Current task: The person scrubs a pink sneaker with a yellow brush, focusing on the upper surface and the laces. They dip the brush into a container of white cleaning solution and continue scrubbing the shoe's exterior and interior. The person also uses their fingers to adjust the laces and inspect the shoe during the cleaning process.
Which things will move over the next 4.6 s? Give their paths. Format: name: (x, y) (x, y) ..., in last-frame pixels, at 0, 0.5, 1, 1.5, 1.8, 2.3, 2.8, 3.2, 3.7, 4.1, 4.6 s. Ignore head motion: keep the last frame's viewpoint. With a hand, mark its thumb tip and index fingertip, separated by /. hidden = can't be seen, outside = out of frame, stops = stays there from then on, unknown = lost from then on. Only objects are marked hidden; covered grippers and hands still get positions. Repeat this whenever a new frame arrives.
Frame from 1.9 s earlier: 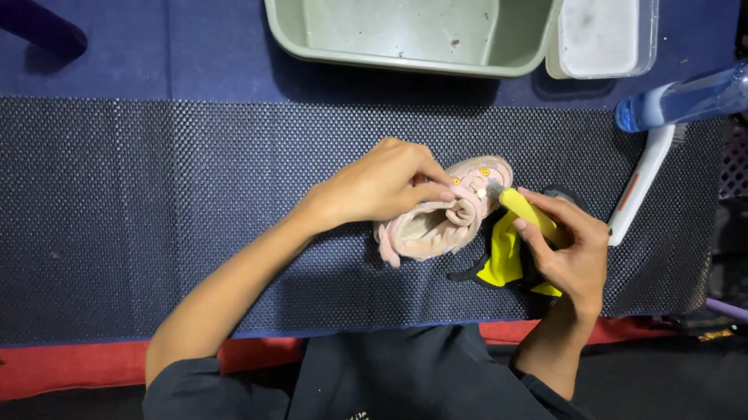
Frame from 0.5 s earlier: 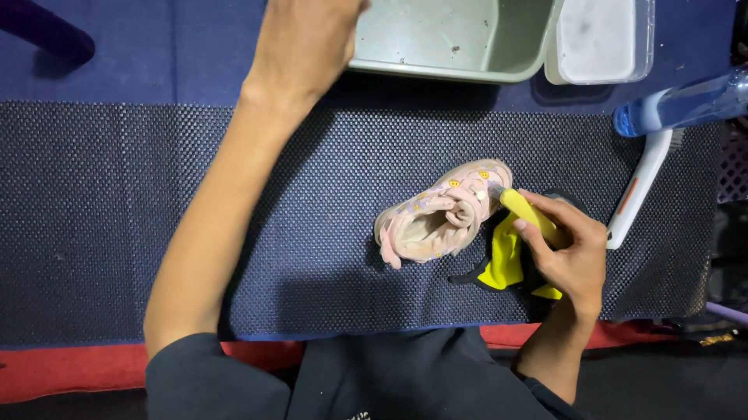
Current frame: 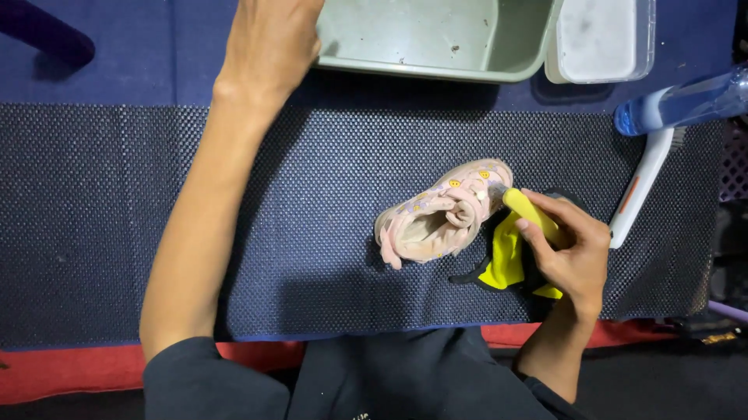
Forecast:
yellow brush: (532, 216) (533, 215) (520, 233) (446, 237) (476, 229) (548, 210) (555, 201) (549, 196) (543, 189) stops
right hand: (520, 217)/(525, 192) (521, 217)/(528, 192) (523, 237)/(522, 226) (447, 251)/(434, 221) (476, 241)/(468, 213) (547, 219)/(552, 190) (553, 205)/(559, 181) (547, 199)/(553, 176) (539, 192)/(545, 171) stops

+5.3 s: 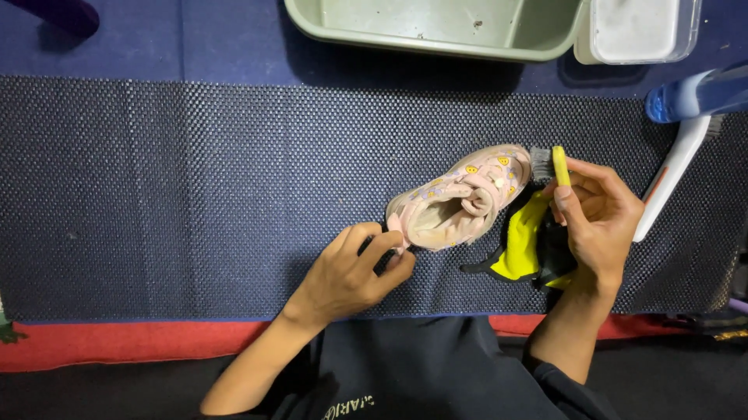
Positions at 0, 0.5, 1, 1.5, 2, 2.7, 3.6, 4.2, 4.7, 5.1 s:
left hand: (391, 244)/(401, 258) (400, 244)/(406, 249) (415, 254)/(409, 262) (403, 263)/(406, 259) (407, 262)/(409, 265) (376, 237)/(398, 231) (379, 236)/(380, 230) (391, 245)/(382, 232) (362, 216)/(369, 225) outside

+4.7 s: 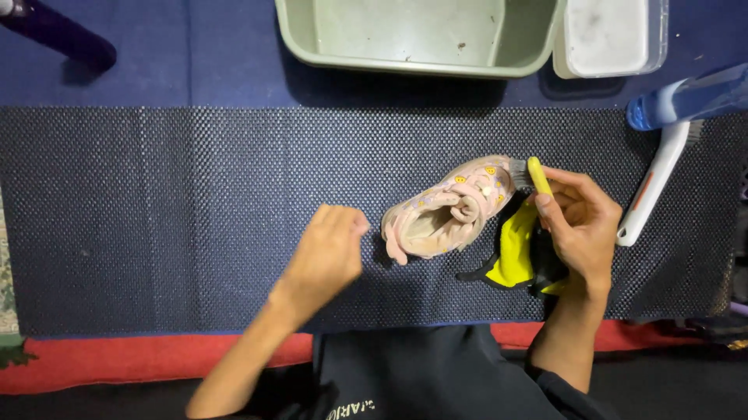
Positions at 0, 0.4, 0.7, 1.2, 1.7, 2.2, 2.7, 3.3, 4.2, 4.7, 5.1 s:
pink sneaker: (449, 209) (449, 209) (449, 209) (449, 209) (446, 208) (453, 208) (463, 192) (467, 189) (486, 203) (485, 206) (480, 202)
yellow brush: (542, 188) (542, 190) (539, 190) (538, 192) (538, 189) (557, 203) (520, 241) (482, 237) (472, 264) (497, 279) (501, 268)
left hand: (356, 225)/(363, 234) (318, 12)/outside outside (335, 137)/(357, 122) (398, 259)/(378, 238) (420, 245)/(405, 195) (450, 243)/(414, 196) (451, 251)/(416, 167) (464, 261)/(436, 199) (459, 249)/(446, 205) (468, 256)/(435, 203)
right hand: (537, 193)/(543, 170) (537, 197)/(541, 172) (534, 197)/(539, 171) (532, 196)/(538, 173) (530, 194)/(537, 171) (553, 208)/(571, 187) (518, 238)/(515, 241) (494, 240)/(465, 244) (485, 277)/(463, 259) (492, 287)/(482, 270) (495, 277)/(487, 261)

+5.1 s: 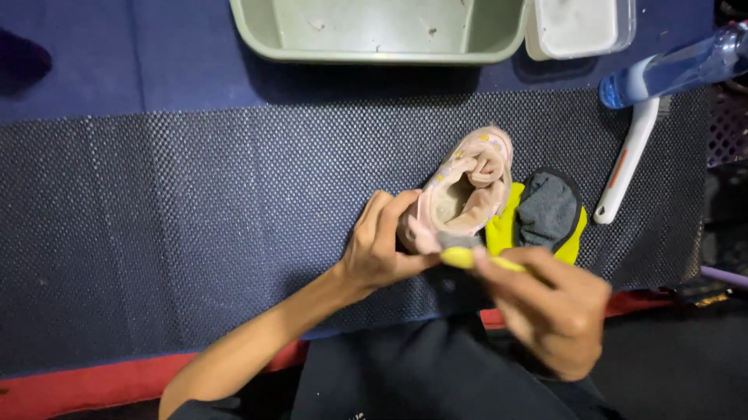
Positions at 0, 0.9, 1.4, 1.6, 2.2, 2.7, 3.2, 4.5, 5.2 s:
pink sneaker: (459, 192) (453, 181) (451, 180) stops
yellow brush: (486, 261) (484, 234) (499, 214) (501, 202) (535, 170) (524, 208) (527, 199) (489, 215) (506, 210)
left hand: (452, 250)/(414, 198) (435, 241)/(411, 194) (436, 251)/(405, 183) (434, 250)/(408, 183) (430, 243)/(409, 189) (427, 239)/(413, 192) (428, 239)/(413, 191) (428, 239)/(404, 179) (428, 241)/(411, 187)
right hand: (480, 271)/(471, 256) (496, 232)/(469, 236) (492, 230)/(469, 223) (504, 223)/(483, 218) (521, 182)/(523, 165) (521, 207)/(507, 192) (520, 209)/(506, 189) (498, 212)/(490, 196) (516, 208)/(499, 188)

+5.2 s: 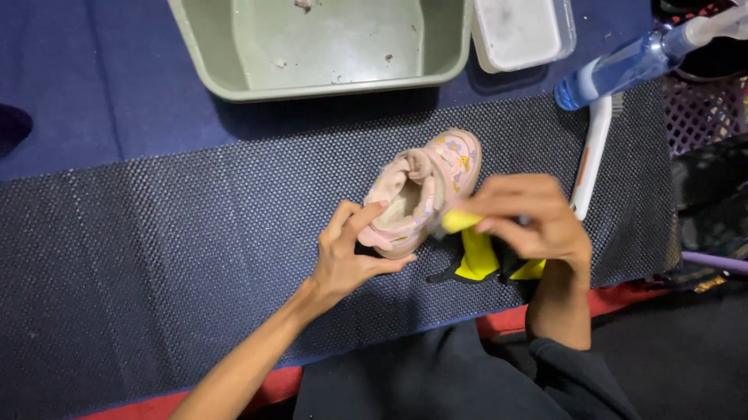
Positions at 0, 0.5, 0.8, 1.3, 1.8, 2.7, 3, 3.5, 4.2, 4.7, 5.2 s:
pink sneaker: (421, 194) (426, 195) (427, 196) (423, 195) (417, 189) (424, 195) (424, 197) (417, 193) (412, 186) (401, 182) (391, 182)
yellow brush: (467, 219) (480, 197) (454, 232) (450, 243) (442, 221) (475, 178) (462, 212) (482, 201) (454, 194) (432, 221) (421, 246)
left hand: (407, 255)/(383, 206) (408, 254)/(390, 209) (407, 258)/(389, 211) (409, 258)/(386, 206) (408, 256)/(373, 196) (411, 263)/(388, 213) (411, 262)/(387, 212) (409, 260)/(375, 204) (410, 254)/(363, 188) (408, 254)/(357, 199) (400, 248)/(363, 209)
right hand: (476, 217)/(459, 200) (473, 212)/(458, 200) (466, 229)/(449, 220) (459, 236)/(447, 227) (451, 221)/(437, 218) (491, 200)/(457, 185) (480, 207)/(456, 191) (489, 209)/(476, 185) (452, 195)/(446, 187) (432, 277)/(400, 228) (423, 255)/(390, 245)

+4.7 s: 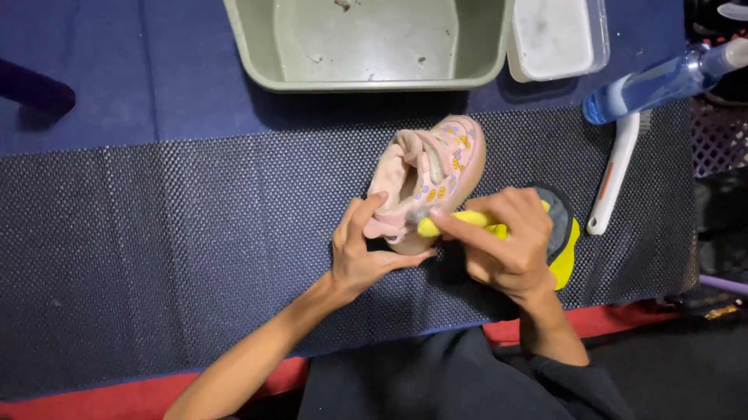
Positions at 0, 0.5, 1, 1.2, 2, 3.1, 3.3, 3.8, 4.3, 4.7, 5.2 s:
pink sneaker: (427, 182) (417, 181) (418, 182) (421, 179) (417, 179) (420, 181) (419, 182) (420, 175) (434, 187) (425, 191) (459, 197)
yellow brush: (460, 220) (446, 245) (457, 248) (447, 255) (451, 250) (441, 249) (442, 250) (467, 223) (475, 222) (469, 230) (505, 245)
left hand: (428, 254)/(383, 196) (420, 248)/(388, 206) (423, 248)/(380, 198) (409, 239)/(379, 198) (420, 249)/(381, 202) (418, 247)/(386, 200) (410, 239)/(383, 198) (413, 242)/(380, 195) (420, 254)/(387, 193) (424, 255)/(385, 189) (429, 261)/(440, 225)
right hand: (459, 274)/(427, 225) (448, 254)/(415, 241) (461, 256)/(425, 244) (458, 272)/(421, 256) (453, 260)/(426, 260) (457, 254)/(422, 264) (458, 254)/(429, 261) (463, 233)/(437, 247) (470, 241)/(442, 246) (472, 233)/(450, 237) (499, 251)/(526, 207)

